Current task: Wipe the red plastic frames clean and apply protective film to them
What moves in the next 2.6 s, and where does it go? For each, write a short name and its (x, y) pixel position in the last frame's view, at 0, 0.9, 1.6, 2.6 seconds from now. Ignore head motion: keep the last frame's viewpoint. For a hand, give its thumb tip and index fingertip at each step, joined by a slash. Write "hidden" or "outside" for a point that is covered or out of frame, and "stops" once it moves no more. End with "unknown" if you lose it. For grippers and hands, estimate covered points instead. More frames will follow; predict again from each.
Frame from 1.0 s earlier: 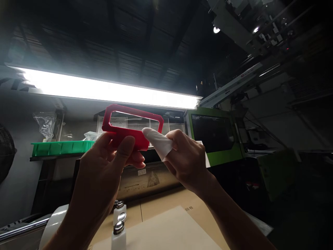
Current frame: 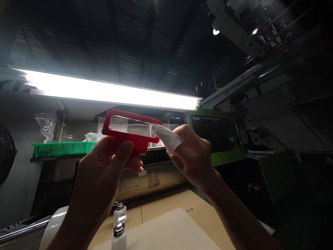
red plastic frame with clear window: (132, 130) (131, 135) (132, 137) (133, 138)
white wiping cloth: (170, 140) (174, 155) (168, 169) (168, 171)
left hand: (134, 142)/(132, 144) (134, 144)/(133, 148) (136, 147)/(133, 150) (136, 149)/(132, 152)
right hand: (171, 141)/(158, 134) (166, 144)/(162, 148) (163, 147)/(164, 154) (163, 149)/(164, 153)

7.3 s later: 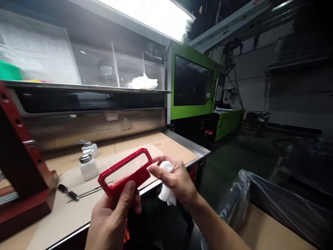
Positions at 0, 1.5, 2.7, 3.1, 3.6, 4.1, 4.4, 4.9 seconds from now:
red plastic frame with clear window: (126, 174) (18, 115) outside hidden hidden hidden hidden hidden
white wiping cloth: (167, 184) (109, 128) (57, 117) (77, 25) hidden hidden hidden (61, 54)
left hand: (134, 183)/(136, 187) (26, 130)/(52, 141) unknown
right hand: (149, 170)/(150, 165) (64, 123)/(65, 123) unknown

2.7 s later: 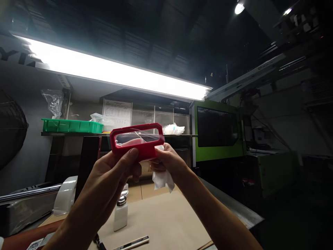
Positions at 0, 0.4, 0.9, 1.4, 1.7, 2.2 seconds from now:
red plastic frame with clear window: (137, 142) (138, 121) (138, 118) (135, 120) (132, 121) (132, 125)
white wiping cloth: (162, 176) (188, 142) (189, 129) (162, 153) (166, 155) (173, 147)
left hand: (139, 149)/(142, 144) (144, 128)/(145, 135) (145, 126)/(147, 133) (139, 133)/(143, 141) (141, 129)/(145, 137) (141, 139)/(148, 133)
right hand: (146, 151)/(157, 158) (173, 126)/(177, 120) (170, 119)/(170, 122) (149, 141)/(144, 141) (147, 150)/(140, 149) (152, 135)/(153, 139)

